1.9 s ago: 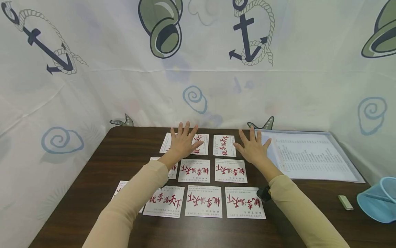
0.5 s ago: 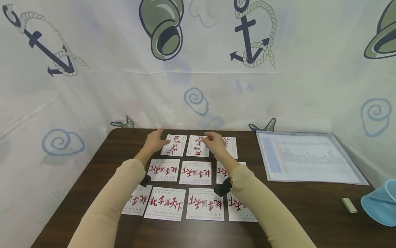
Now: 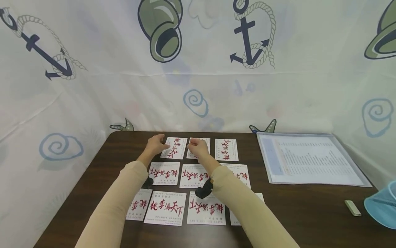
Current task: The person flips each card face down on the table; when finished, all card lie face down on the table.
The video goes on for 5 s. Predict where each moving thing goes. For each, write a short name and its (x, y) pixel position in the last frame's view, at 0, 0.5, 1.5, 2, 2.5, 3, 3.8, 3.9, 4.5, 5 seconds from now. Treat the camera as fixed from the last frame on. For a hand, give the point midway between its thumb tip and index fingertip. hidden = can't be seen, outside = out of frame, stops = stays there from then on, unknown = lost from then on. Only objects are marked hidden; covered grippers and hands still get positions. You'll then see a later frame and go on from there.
right hand: (184, 142) (180, 140) (181, 142) (179, 141) (178, 141) (181, 140) (174, 148) (168, 149) (170, 149) (181, 145)

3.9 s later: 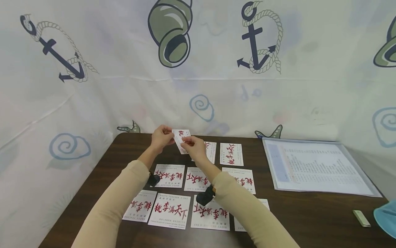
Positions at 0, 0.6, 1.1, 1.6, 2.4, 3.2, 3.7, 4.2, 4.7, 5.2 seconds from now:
white card with red calligraphy: (183, 141) (182, 135) (184, 135) (177, 141) (174, 148) (174, 148) (174, 149) stops
left hand: (168, 133) (172, 128) (168, 134) (162, 141) (159, 147) (159, 148) (160, 149) (159, 149) (177, 143) (191, 144)
right hand: (178, 141) (179, 141) (189, 138) (183, 143) (178, 150) (178, 153) (177, 155) (178, 152) (207, 141) (210, 145)

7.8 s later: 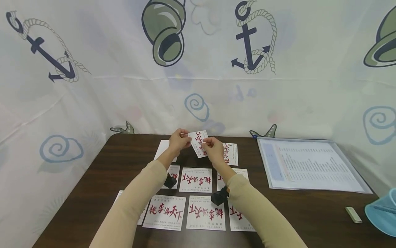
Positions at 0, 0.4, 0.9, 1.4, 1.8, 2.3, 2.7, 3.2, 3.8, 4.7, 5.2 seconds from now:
white card with red calligraphy: (199, 144) (200, 139) (198, 136) (199, 135) (197, 146) (197, 151) stops
left hand: (185, 136) (187, 132) (189, 128) (185, 135) (184, 143) (184, 148) (184, 149) (183, 149) (196, 144) (213, 148) (212, 152)
right hand: (198, 142) (191, 144) (202, 135) (204, 137) (202, 145) (201, 151) (202, 151) (202, 152) (225, 142) (232, 148) (232, 147)

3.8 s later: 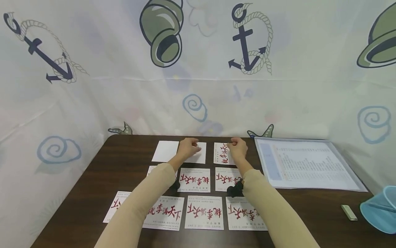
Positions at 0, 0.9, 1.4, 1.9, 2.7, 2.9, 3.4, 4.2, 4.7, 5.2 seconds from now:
white card with red calligraphy: (225, 154) (225, 153) (226, 151) (225, 149) (222, 145) (220, 141) (218, 139) (223, 140) (225, 150) (225, 153)
left hand: (194, 144) (211, 148) (210, 152) (211, 146) (207, 136) (206, 134) (209, 129) (208, 141) (211, 150) (210, 156)
right hand: (223, 142) (230, 148) (230, 147) (230, 144) (225, 141) (216, 142) (215, 141) (229, 142) (230, 152) (230, 154)

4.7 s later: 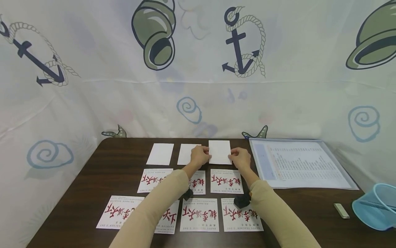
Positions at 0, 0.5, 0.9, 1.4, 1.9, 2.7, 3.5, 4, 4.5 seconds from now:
left hand: (205, 152) (205, 158) (204, 159) (204, 158) (179, 149) (140, 171) (141, 174) (140, 175) (142, 163)
right hand: (225, 154) (224, 156) (225, 157) (225, 156) (204, 147) (163, 171) (164, 173) (164, 173) (168, 166)

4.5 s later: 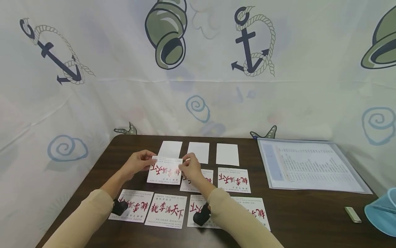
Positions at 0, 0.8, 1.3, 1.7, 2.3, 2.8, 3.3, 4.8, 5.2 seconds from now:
white card with red calligraphy: (165, 170) (172, 149) (172, 146) (172, 148) (159, 170) (155, 175) stops
left hand: (151, 160) (160, 143) (163, 137) (153, 147) (142, 168) (139, 172) (139, 173) (166, 168) (180, 170)
right hand: (176, 162) (163, 157) (175, 149) (180, 151) (168, 170) (164, 176) (165, 176) (198, 162) (204, 169)

